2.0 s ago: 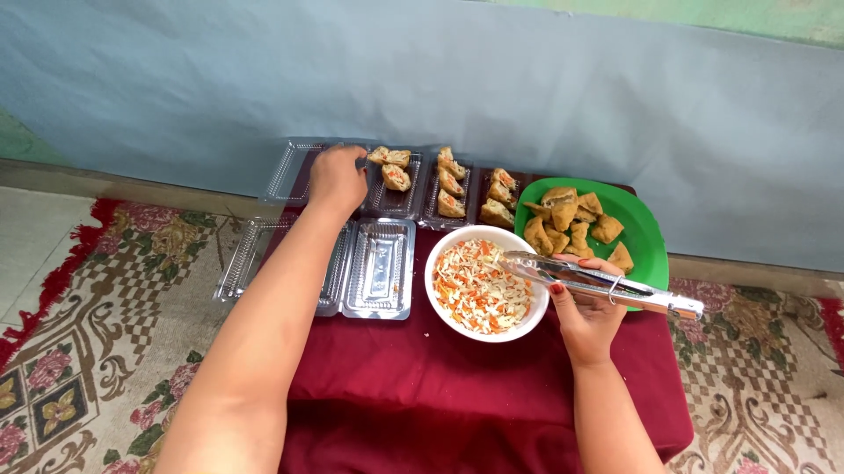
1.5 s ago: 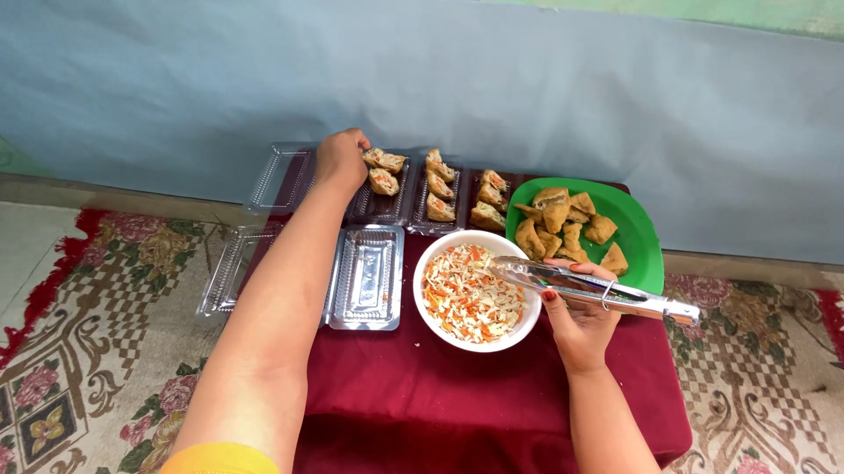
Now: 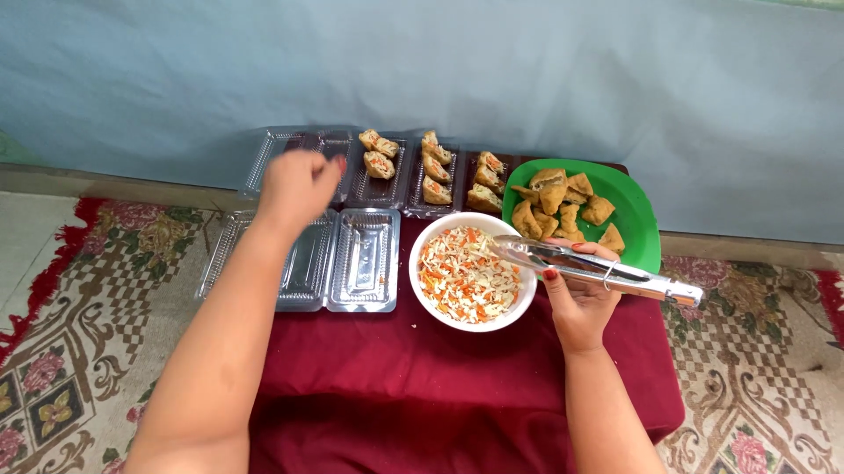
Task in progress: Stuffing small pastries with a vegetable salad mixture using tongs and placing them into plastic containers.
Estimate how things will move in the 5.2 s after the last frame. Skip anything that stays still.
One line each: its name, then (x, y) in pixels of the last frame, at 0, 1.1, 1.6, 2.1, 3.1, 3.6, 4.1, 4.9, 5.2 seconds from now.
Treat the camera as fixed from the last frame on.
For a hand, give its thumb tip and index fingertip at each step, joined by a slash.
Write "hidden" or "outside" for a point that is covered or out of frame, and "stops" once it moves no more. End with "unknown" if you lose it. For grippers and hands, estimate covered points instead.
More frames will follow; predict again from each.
metal tongs: (596, 270) (613, 275) (620, 276) (627, 279) (623, 201) (651, 218) (563, 245) (543, 264) (557, 256)
fried triangular pastry: (549, 180) (549, 180) (549, 180) (549, 180) (549, 180) (545, 169) (440, 236) stops
left hand: (334, 171)/(324, 192) (317, 313)/(335, 296) (356, 284)/(341, 254) (360, 289)/(345, 253) (394, 208)/(398, 208) (409, 219)/(403, 203) (442, 266)/(442, 217) (404, 233)/(413, 220) (432, 249)/(428, 220)
right hand: (547, 264)/(581, 251) (567, 265)/(602, 255) (578, 265)/(609, 257) (591, 275)/(614, 258) (581, 193)/(618, 187) (611, 196)/(646, 195) (513, 250)/(545, 229) (503, 290)/(514, 254) (520, 278)/(536, 243)

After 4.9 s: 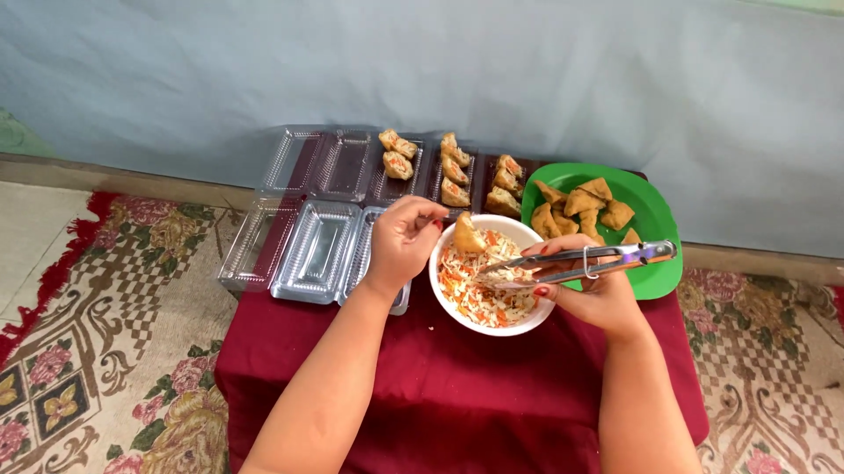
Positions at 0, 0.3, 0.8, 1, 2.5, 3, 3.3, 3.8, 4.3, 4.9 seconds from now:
metal tongs: (578, 263) (592, 256) (559, 273) (575, 268) (557, 260) (544, 277) (549, 275) (614, 222) (531, 187) (558, 262)
fried triangular pastry: (467, 236) (466, 233) (465, 219) (463, 216) (469, 219) (468, 217) (466, 218) (464, 214) stops
left hand: (437, 228)/(447, 215) (464, 246)/(460, 217) (469, 234)/(461, 208) (471, 230)/(460, 206) (473, 232)/(459, 206) (472, 231)/(459, 206) (471, 230)/(458, 205) (465, 224)/(454, 203) stops
right hand: (536, 288)/(548, 253) (552, 277)/(569, 243) (520, 291)/(532, 261) (528, 275)/(548, 247) (511, 274)/(529, 249) (500, 289)/(519, 263) (509, 272)/(523, 253) (562, 241)/(597, 204) (511, 225)/(514, 195) (523, 290)/(524, 257)

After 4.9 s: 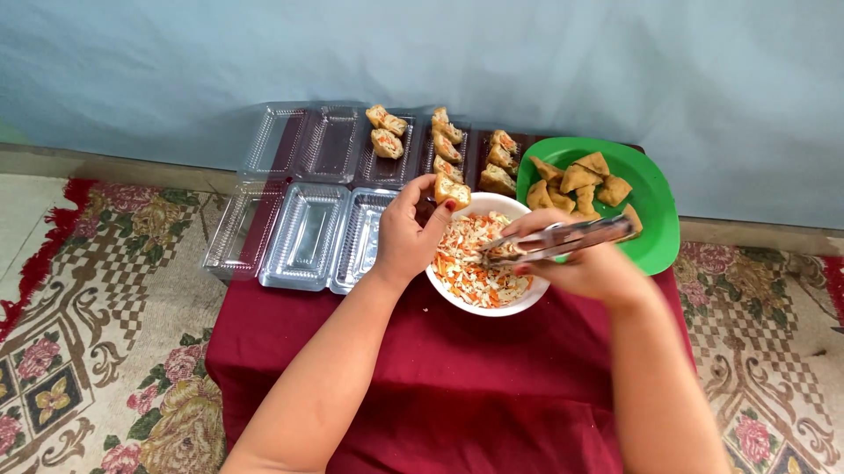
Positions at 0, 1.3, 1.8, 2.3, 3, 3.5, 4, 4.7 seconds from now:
metal tongs: (554, 242) (600, 199) (592, 223) (551, 241) (622, 210) (607, 215) (595, 208) (612, 214)
left hand: (453, 203)/(438, 182) (453, 211)/(446, 183) (449, 203)/(443, 177) (456, 209)/(447, 180) (457, 211)/(448, 183) (446, 210)/(439, 183) (433, 200)/(432, 168) (437, 207)/(443, 185)
right hand: (518, 272)/(518, 237) (577, 207)/(590, 186) (551, 244)/(572, 205) (498, 256)/(516, 229) (577, 226)/(603, 198) (575, 234)/(600, 196) (570, 219)/(588, 189) (568, 233)/(591, 195)

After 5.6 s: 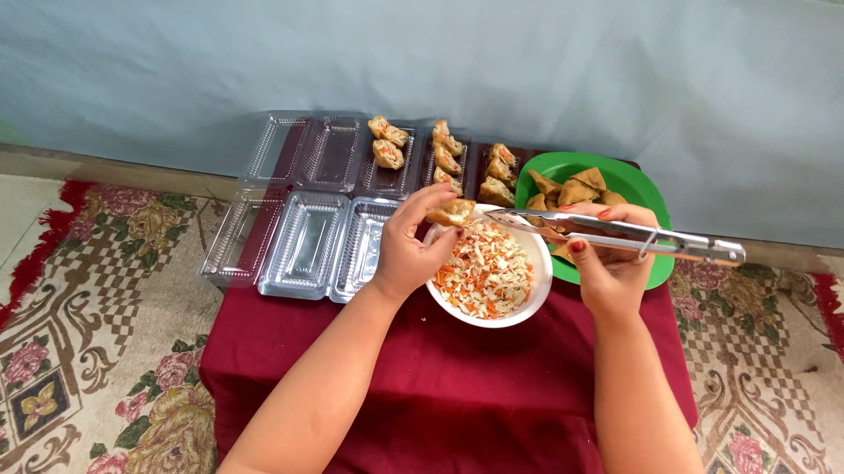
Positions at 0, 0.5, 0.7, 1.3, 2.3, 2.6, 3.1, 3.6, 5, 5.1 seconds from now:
metal tongs: (611, 233) (588, 241) (614, 234) (582, 240) (585, 237) (570, 236) (619, 246) (577, 262) (565, 257) (574, 252)
fried triangular pastry: (451, 212) (453, 220) (458, 215) (446, 197) (447, 199) (450, 200) (465, 216) (461, 230) stops
left hand: (452, 228)/(456, 195) (464, 235)/(459, 211) (463, 234)/(451, 219) (439, 219)/(445, 195) (448, 223)/(440, 185) (447, 226)/(440, 189) (452, 240)/(457, 202) (448, 252)/(467, 216) (457, 252)/(467, 224) (459, 254)/(465, 221)
right hand: (572, 239)/(610, 222) (540, 245)/(583, 224) (576, 239)/(617, 219) (536, 256)/(563, 227) (544, 251)/(573, 226) (530, 255)/(564, 223) (566, 251)/(612, 233) (525, 265)/(561, 245) (516, 261)/(550, 242) (523, 258)/(561, 237)

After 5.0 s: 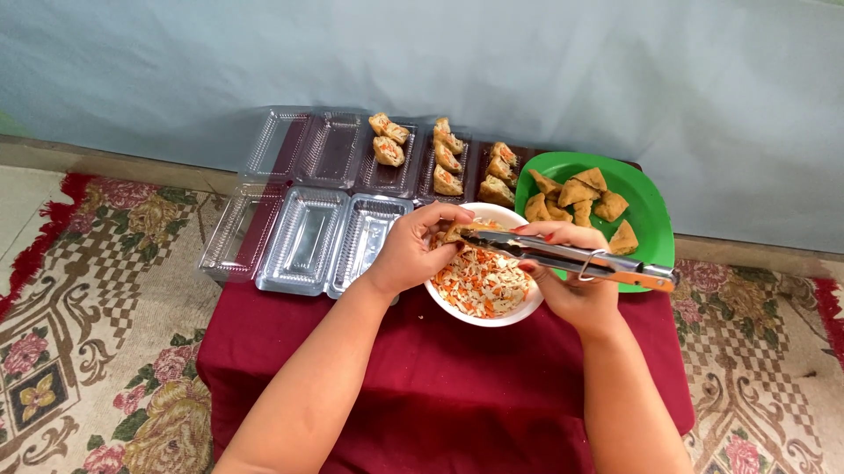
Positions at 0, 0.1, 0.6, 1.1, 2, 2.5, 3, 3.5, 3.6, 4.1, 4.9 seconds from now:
metal tongs: (564, 257) (574, 252) (602, 264) (618, 239) (615, 234) (594, 241) (579, 247) (619, 235) (605, 238) (603, 238) (609, 235)
fried triangular pastry: (460, 233) (461, 231) (467, 233) (458, 216) (456, 213) (457, 207) (456, 206) (467, 225) stops
left hand: (456, 250)/(467, 222) (458, 252)/(465, 220) (459, 253)/(465, 216) (462, 239)/(457, 218) (454, 241)/(450, 204) (462, 231)/(446, 191) (461, 229)/(446, 187) (467, 246)/(456, 209) (465, 246)/(457, 211) stops
right hand: (515, 260)/(550, 241) (523, 257)/(561, 236) (544, 264)/(585, 245) (570, 254)/(602, 224) (569, 250)/(598, 220) (549, 253)/(574, 224) (533, 255)/(561, 235) (578, 241)/(620, 221) (563, 243)/(604, 223) (558, 245)/(600, 217) (570, 243)/(612, 218)

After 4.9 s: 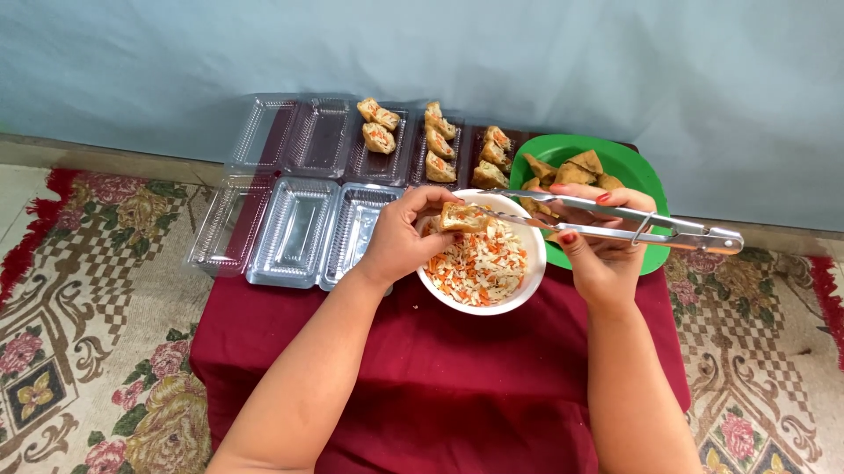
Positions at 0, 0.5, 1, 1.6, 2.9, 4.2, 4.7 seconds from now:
metal tongs: (607, 221) (605, 219) (582, 232) (560, 242) (613, 218) (554, 244) (612, 234)
fried triangular pastry: (462, 219) (444, 190) (443, 192) (444, 190) (457, 208) (445, 193) (459, 211)
left hand: (454, 237)/(452, 205) (452, 215)/(435, 173) (451, 217)/(434, 171) (448, 219)/(432, 170) (454, 234)/(450, 197) (449, 222)/(436, 182) (448, 233)/(450, 196)
right hand: (567, 230)/(610, 203) (560, 238)/(593, 205) (540, 243)/(570, 215) (516, 253)/(539, 231) (583, 229)/(619, 203) (507, 248)/(532, 230) (567, 236)/(610, 216)

